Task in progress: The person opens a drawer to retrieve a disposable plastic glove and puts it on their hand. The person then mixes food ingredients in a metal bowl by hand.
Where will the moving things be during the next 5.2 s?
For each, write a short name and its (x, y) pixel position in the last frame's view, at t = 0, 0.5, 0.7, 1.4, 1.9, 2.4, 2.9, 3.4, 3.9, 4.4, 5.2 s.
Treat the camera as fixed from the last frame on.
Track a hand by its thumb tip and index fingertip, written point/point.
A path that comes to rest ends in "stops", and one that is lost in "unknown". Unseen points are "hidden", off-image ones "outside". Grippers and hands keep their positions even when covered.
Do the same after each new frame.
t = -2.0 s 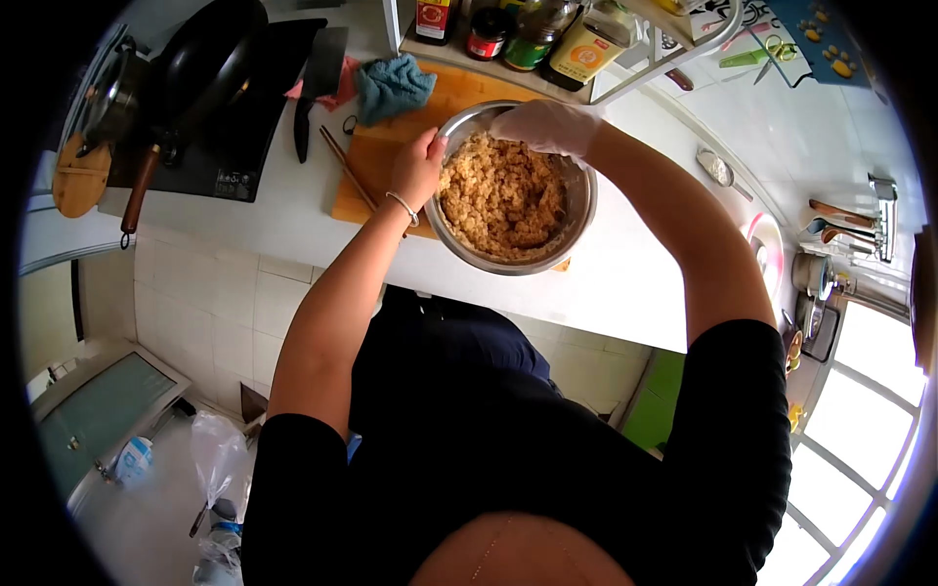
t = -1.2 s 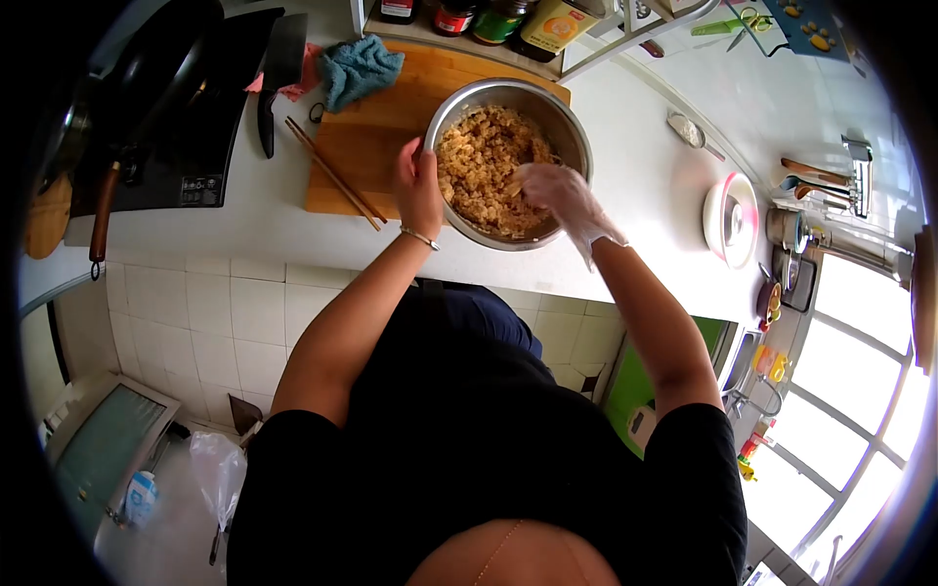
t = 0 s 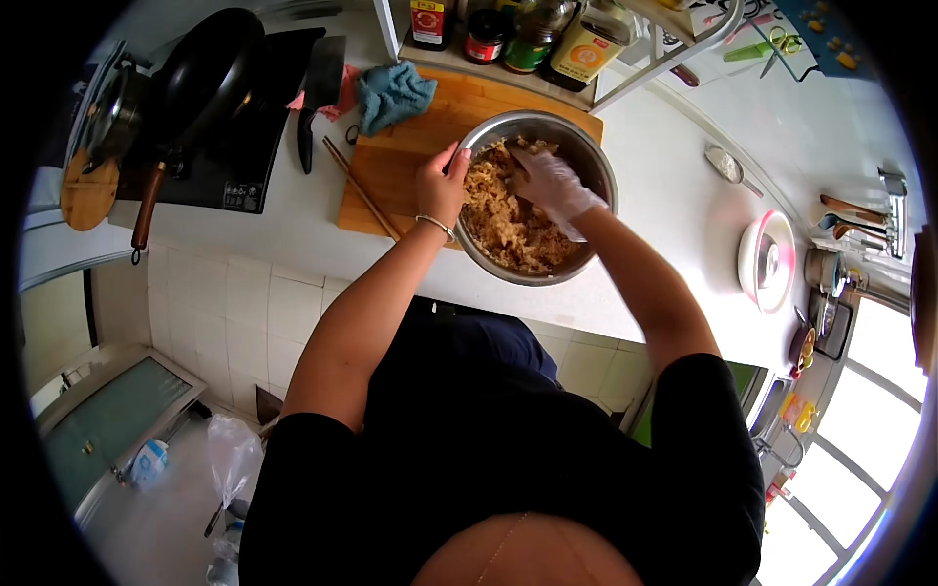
stainless steel mixing bowl: (533, 198) (532, 199) (532, 200) (517, 198) (514, 198) (515, 195) (512, 195) (512, 195) (515, 195) (517, 195) (524, 197)
minced meat mixture: (517, 209) (519, 202) (519, 203) (514, 200) (502, 207) (509, 195) (509, 200) (508, 203) (509, 190) (502, 203) (522, 208)
left hand: (466, 150)/(459, 144) (462, 149)/(453, 144) (462, 149)/(454, 144) (449, 148)/(444, 143) (444, 146)/(442, 143) (444, 145)/(441, 140) (444, 146)/(437, 141) (443, 146)/(439, 142) (444, 145)/(439, 142) (439, 145)/(439, 149) (449, 163)/(445, 160)
right hand: (506, 193)/(508, 176) (505, 222)/(493, 217) (497, 219)/(494, 203) (478, 226)/(475, 218) (487, 196)/(476, 185) (499, 222)/(485, 212) (480, 207)/(477, 193) (509, 196)/(503, 182) (482, 211)/(475, 206) (514, 179)/(507, 162) (484, 204)/(489, 173)

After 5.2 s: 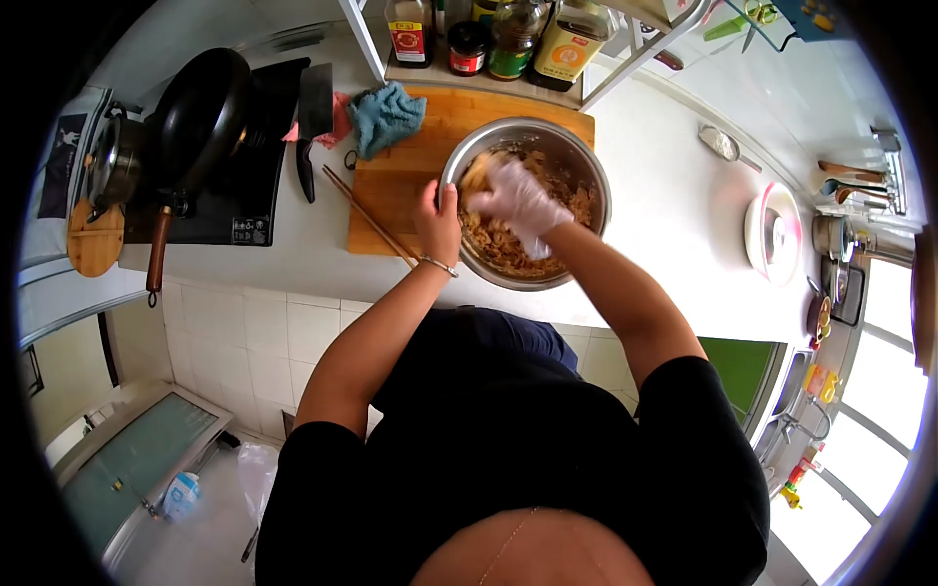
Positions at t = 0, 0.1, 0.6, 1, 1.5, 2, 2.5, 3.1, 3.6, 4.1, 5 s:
right hand: (487, 215)/(488, 184) (500, 236)/(493, 206) (508, 225)/(501, 199) (493, 225)/(492, 222) (493, 215)/(483, 203) (518, 215)/(498, 193) (488, 234)/(478, 218) (480, 236)/(476, 229) (504, 215)/(504, 201) (501, 243)/(484, 229) (474, 219)/(474, 216)

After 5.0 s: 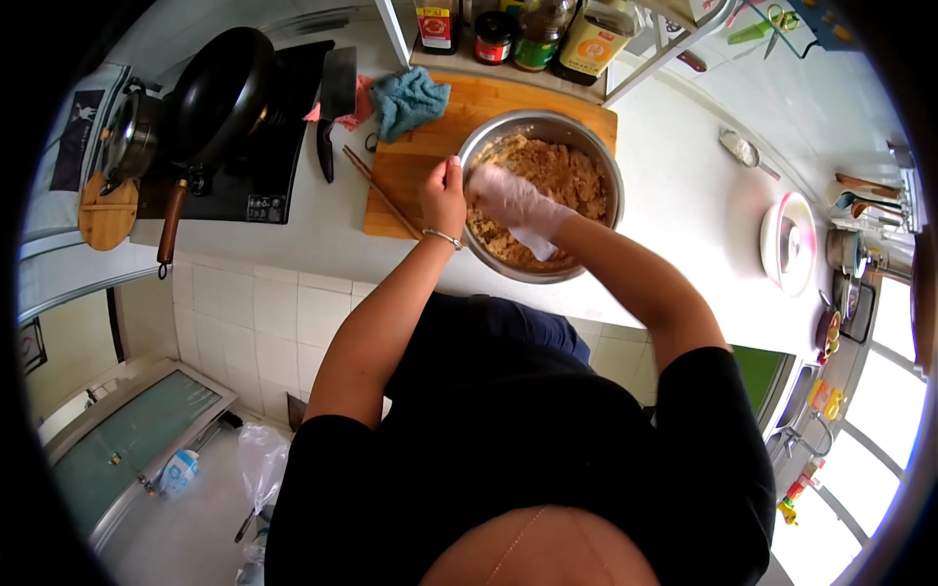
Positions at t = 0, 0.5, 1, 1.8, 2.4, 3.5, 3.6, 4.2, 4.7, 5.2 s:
left hand: (455, 158)/(459, 161) (457, 136)/(466, 140) (455, 169)/(461, 169) (465, 154)/(466, 154) stops
right hand: (493, 206)/(494, 203) (493, 229)/(495, 227) (530, 186)/(525, 178) (510, 229)/(502, 204) (502, 234)/(495, 219) (537, 214)/(528, 212) (510, 215)/(499, 205) (513, 217)/(502, 211) (532, 214)/(516, 209) (520, 220)/(502, 216)

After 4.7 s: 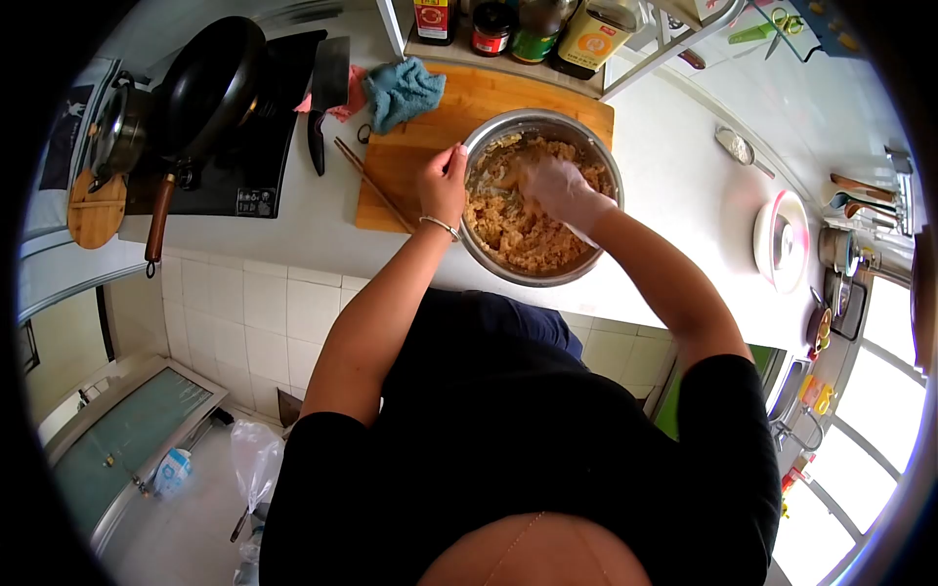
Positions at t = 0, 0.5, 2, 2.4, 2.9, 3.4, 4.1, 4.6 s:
right hand: (528, 209)/(511, 203) (515, 214)/(497, 209) (550, 162)/(543, 158) (512, 177)/(523, 170) (510, 244)/(493, 207) (517, 204)/(509, 172) (503, 225)/(500, 198) (531, 220)/(526, 213)

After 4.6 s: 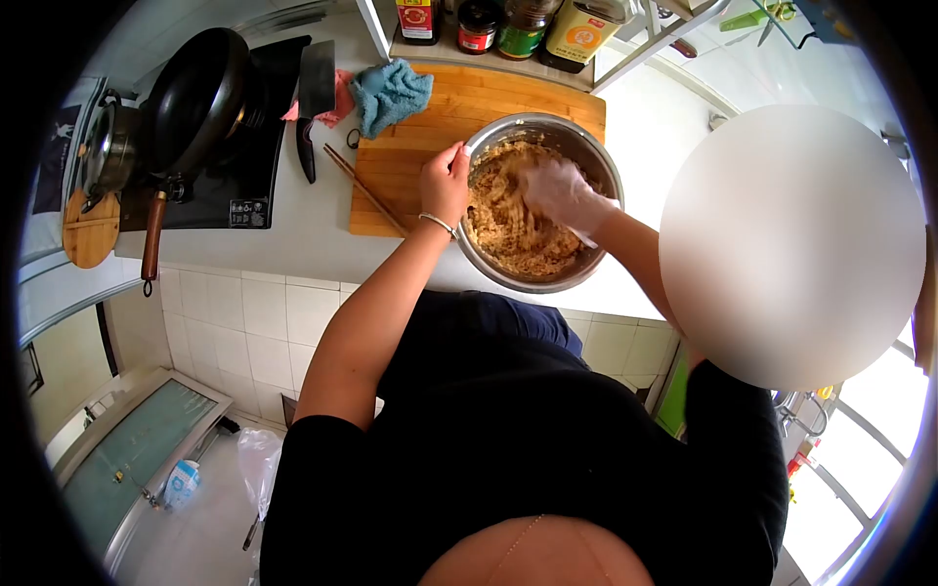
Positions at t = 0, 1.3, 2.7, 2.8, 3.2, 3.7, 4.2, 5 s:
left hand: (466, 147)/(463, 145) (466, 147)/(462, 145) (463, 146)/(460, 144) (463, 146)/(460, 144) (462, 146)/(461, 145) (493, 132)/(491, 129) (473, 161)/(467, 155) (474, 161)/(464, 152)
right hand: (525, 218)/(520, 211) (517, 200)/(509, 194) (510, 228)/(501, 214) (527, 219)/(513, 210) (544, 149)/(537, 140) (553, 173)/(542, 160) (544, 244)/(530, 236) (535, 206)/(527, 196)

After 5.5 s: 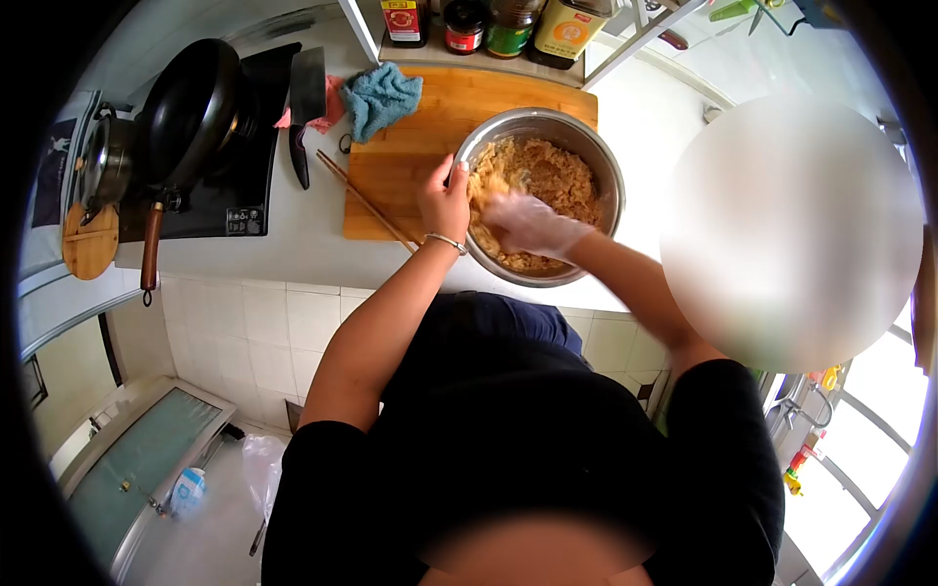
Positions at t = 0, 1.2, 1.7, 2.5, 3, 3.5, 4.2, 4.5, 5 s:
left hand: (463, 161)/(453, 154) (458, 163)/(451, 156) (457, 163)/(451, 156) (457, 162)/(452, 154) (434, 132)/(451, 146) (454, 136)/(461, 146) (475, 121)/(473, 117) (454, 147)/(451, 142) (447, 146)/(444, 141)
right hand: (503, 234)/(494, 210) (492, 207)/(485, 192) (524, 223)/(517, 199) (498, 235)/(495, 228) (488, 218)/(493, 215) (561, 184)/(558, 170) (467, 218)/(470, 209) (494, 199)/(482, 171) (514, 231)/(500, 204)

